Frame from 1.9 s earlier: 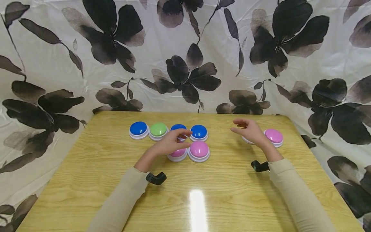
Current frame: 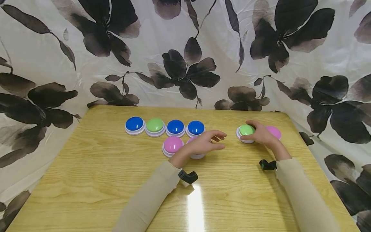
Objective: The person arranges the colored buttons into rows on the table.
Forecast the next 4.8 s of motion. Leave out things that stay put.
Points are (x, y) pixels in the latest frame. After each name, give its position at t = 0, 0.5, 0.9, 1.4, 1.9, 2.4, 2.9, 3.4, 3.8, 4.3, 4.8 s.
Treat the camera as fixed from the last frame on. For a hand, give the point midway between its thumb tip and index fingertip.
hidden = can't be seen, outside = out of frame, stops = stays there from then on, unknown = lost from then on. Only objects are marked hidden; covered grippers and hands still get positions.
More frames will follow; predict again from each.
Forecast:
green button with white base: (246, 133) (245, 135) (241, 139) (240, 140) (240, 139) (240, 139) (240, 139) (241, 139) (241, 135) (231, 129) (218, 128)
left hand: (219, 140) (221, 140) (221, 139) (225, 136) (227, 137) (231, 138) (232, 139) (233, 139) (232, 135) (223, 131) (209, 129)
right hand: (236, 129) (238, 134) (235, 138) (236, 139) (237, 140) (238, 140) (238, 140) (238, 140) (238, 136) (228, 131) (215, 129)

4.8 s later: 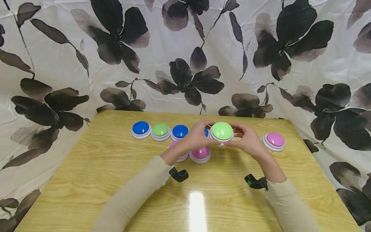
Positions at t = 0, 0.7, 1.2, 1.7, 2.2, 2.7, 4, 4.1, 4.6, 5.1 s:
green button with white base: (222, 132) (200, 135) (182, 137) (168, 139) (158, 140) (156, 141) (156, 146) stops
left hand: (213, 133) (192, 135) (174, 138) (160, 140) (150, 141) (148, 142) (149, 147) stops
right hand: (219, 133) (197, 136) (180, 138) (166, 140) (156, 141) (154, 142) (154, 148) stops

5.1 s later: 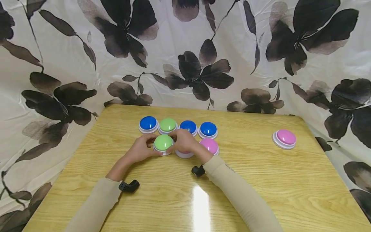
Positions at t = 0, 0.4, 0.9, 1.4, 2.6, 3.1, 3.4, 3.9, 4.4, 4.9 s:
left hand: (157, 144) (157, 144) (157, 143) (158, 126) (206, 128) (221, 133) (227, 136) (230, 140) (230, 140) (233, 142)
right hand: (161, 143) (162, 142) (164, 132) (197, 119) (260, 122) (276, 122) (281, 122) (280, 128) (275, 137) (271, 139)

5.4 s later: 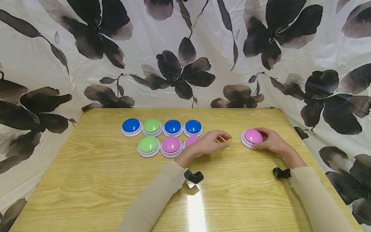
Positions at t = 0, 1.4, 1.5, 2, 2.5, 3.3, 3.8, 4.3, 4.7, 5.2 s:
pink button with white base: (252, 138) (243, 139) (242, 139) (242, 139) (235, 135) (204, 130) (185, 131) (164, 136) (148, 140) (132, 142)
left hand: (224, 141) (232, 139) (232, 139) (232, 140) (225, 136) (196, 130) (178, 131) (157, 136) (141, 140) (125, 143)
right hand: (246, 138) (239, 140) (239, 140) (237, 140) (231, 136) (201, 130) (182, 131) (163, 135) (147, 139) (132, 142)

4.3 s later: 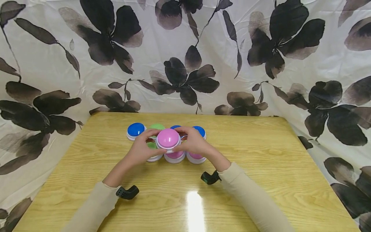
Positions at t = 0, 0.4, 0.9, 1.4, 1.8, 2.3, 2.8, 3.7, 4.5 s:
pink button with white base: (168, 139) (153, 143) (137, 145) (131, 144) (129, 144) (130, 147) stops
left hand: (161, 140) (145, 143) (130, 145) (125, 144) (123, 145) (123, 147) stops
right hand: (167, 139) (151, 142) (137, 144) (131, 142) (129, 143) stops

